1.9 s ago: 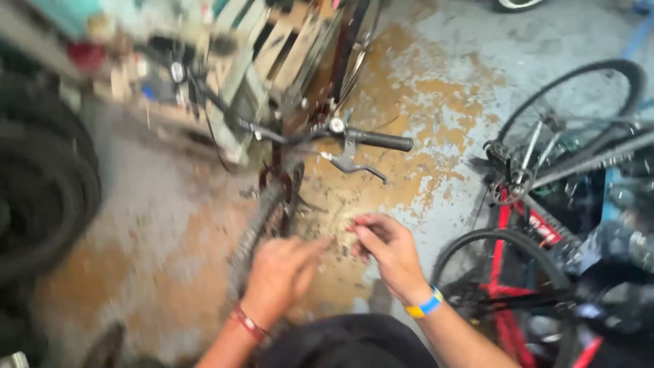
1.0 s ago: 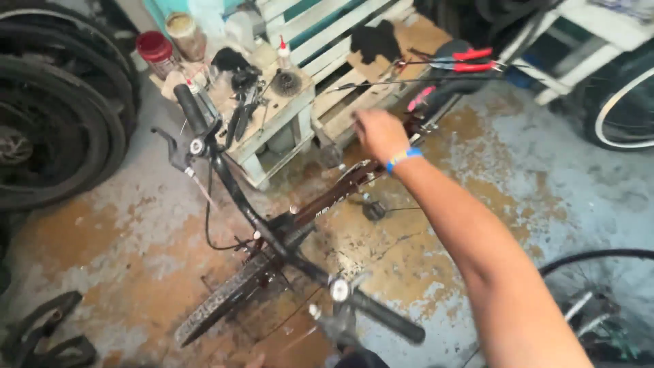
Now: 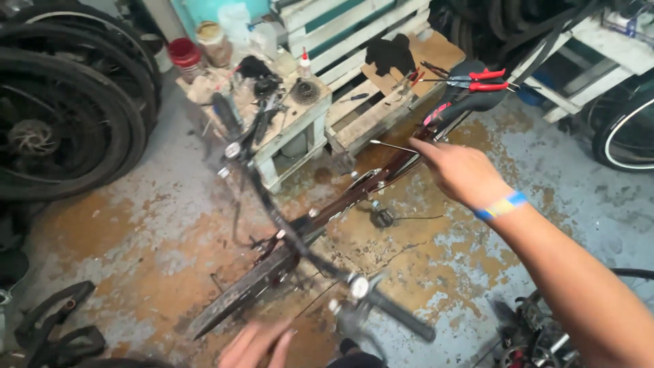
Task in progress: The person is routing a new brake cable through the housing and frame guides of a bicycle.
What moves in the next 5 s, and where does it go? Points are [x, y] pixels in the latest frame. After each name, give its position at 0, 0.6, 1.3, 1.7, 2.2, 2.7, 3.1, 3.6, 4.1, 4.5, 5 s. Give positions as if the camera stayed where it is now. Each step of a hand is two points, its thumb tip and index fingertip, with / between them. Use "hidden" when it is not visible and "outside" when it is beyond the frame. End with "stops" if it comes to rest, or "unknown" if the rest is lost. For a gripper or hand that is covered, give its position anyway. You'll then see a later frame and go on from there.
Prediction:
black brake cable housing: [450, 160] outside outside outside outside outside outside outside outside outside outside
left hand: [287, 328]/[294, 321] outside outside outside outside outside outside outside outside outside outside
right hand: [432, 161]/[413, 139] outside outside outside outside outside outside outside outside outside outside

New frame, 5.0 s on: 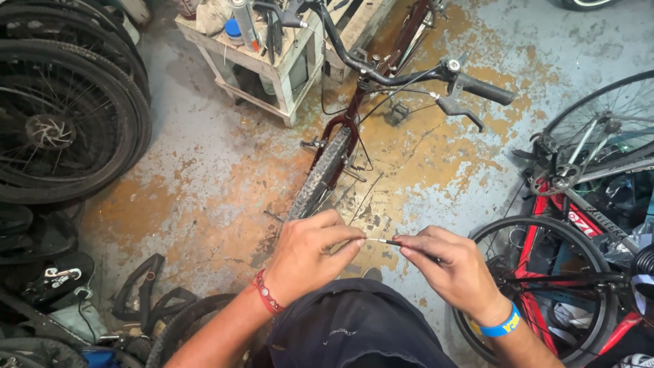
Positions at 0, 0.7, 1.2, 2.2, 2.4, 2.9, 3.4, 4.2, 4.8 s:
black brake cable housing: [409, 246] [399, 249] [408, 247] [423, 254] [424, 252] [493, 244] [490, 237] [474, 234] [446, 232]
thin steel brake cable: [370, 239] [370, 244] [362, 240] [357, 250] [362, 248] [340, 252] stops
left hand: [360, 240]/[363, 238] [370, 246]/[370, 240] [361, 253]/[359, 222] [336, 263]/[339, 256] [350, 268]/[352, 245] [315, 269]/[314, 266] [326, 263]/[328, 258] [336, 270]/[336, 258] [347, 262]/[349, 251]
right hand: [404, 252]/[396, 240] [393, 253]/[390, 242] [404, 251]/[397, 238] [411, 259]/[406, 246] [410, 257]/[403, 245] [404, 250]/[397, 239] [401, 249]/[394, 239] [384, 250]/[379, 241] [367, 256]/[361, 239]

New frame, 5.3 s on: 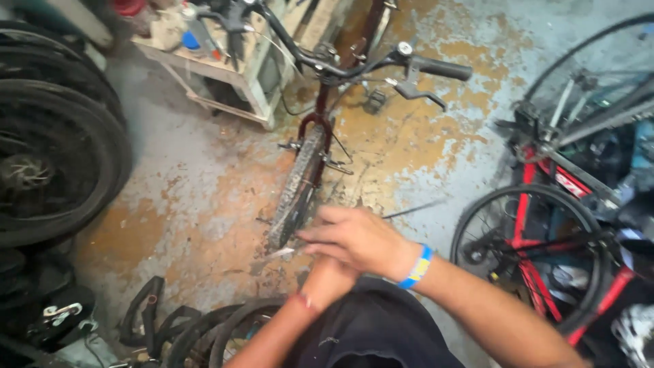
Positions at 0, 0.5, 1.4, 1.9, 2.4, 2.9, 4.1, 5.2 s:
black brake cable housing: [386, 217] [310, 247] [308, 324] [273, 324] [332, 291] [347, 255] [367, 208] [368, 193]
thin steel brake cable: [266, 258] [252, 218] [455, 259] [260, 164] [262, 169] [461, 323] [473, 315] [470, 313]
left hand: [373, 246]/[366, 241] [323, 236]/[343, 244] [261, 319]/[303, 327] [242, 311]/[289, 330] [298, 261]/[334, 283] [311, 214]/[342, 242] [343, 158]/[363, 180] [342, 141]/[360, 159]
right hand: [306, 250]/[302, 238] [366, 263]/[357, 261] [466, 230]/[458, 237] [428, 275]/[420, 258] [428, 326]/[415, 313] [475, 325]/[478, 309] [482, 336]/[477, 328] [472, 328]/[459, 318]

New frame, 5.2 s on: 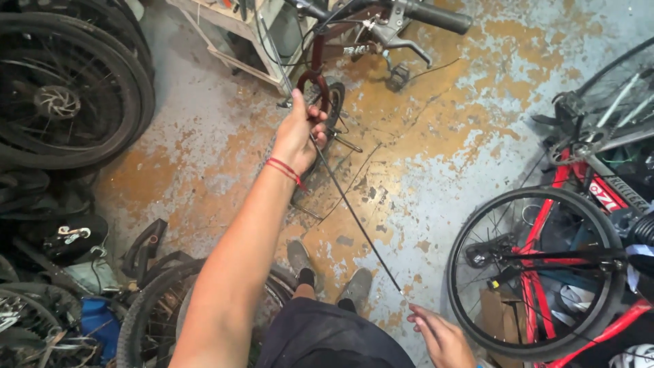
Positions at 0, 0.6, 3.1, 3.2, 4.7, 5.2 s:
black brake cable housing: [319, 151] [337, 154] [308, 43] [308, 51] [278, 67] [275, 75]
thin steel brake cable: [407, 298] [407, 288] [395, 218] [395, 220] [377, 103] [423, 38]
left hand: [295, 90]/[313, 112] [339, 141]/[340, 148] outside outside/[292, 8] [330, 110]/[335, 114] [352, 85]/[346, 86]
right hand: [419, 319]/[410, 308] [413, 299]/[407, 293] unknown

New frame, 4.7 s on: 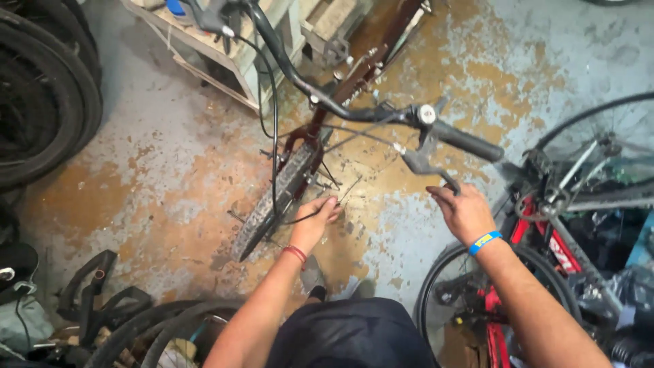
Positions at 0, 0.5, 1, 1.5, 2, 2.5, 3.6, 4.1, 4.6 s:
black brake cable housing: [275, 143] [270, 144] [285, 185] [257, 190] [303, 179] [316, 148] [332, 167] hidden hidden
thin steel brake cable: [383, 194] [432, 124] [418, 93] [377, 94] [350, 96] [350, 96] [366, 90] stops
left hand: [334, 200]/[336, 198] [355, 164]/[346, 160] [364, 151]/[368, 155] [359, 167]/[328, 155] [324, 127]/[315, 127] [336, 114]/[332, 112] [343, 115]/[347, 117] unknown
right hand: [433, 195]/[430, 190] [453, 124]/[446, 122] [444, 78]/[437, 78] [416, 75]/[411, 76] [381, 87]/[376, 86] [365, 91]/[360, 90] [370, 86]/[365, 86] stops

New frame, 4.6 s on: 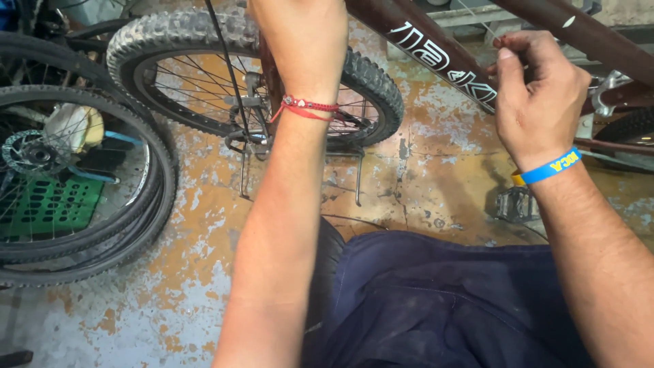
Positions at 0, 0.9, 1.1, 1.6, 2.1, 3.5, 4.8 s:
thin steel brake cable: [478, 20] [484, 53] [502, 63] [608, 131] [650, 240] outside outside
left hand: outside [437, 1]/[447, 7] [447, 5]/[456, 17] [501, 41]/[494, 78] [563, 243]/[535, 231] outside outside
right hand: [511, 51]/[503, 45] [525, 95]/[516, 90] [570, 142]/[573, 121] outside outside [610, 255]/[642, 229] outside

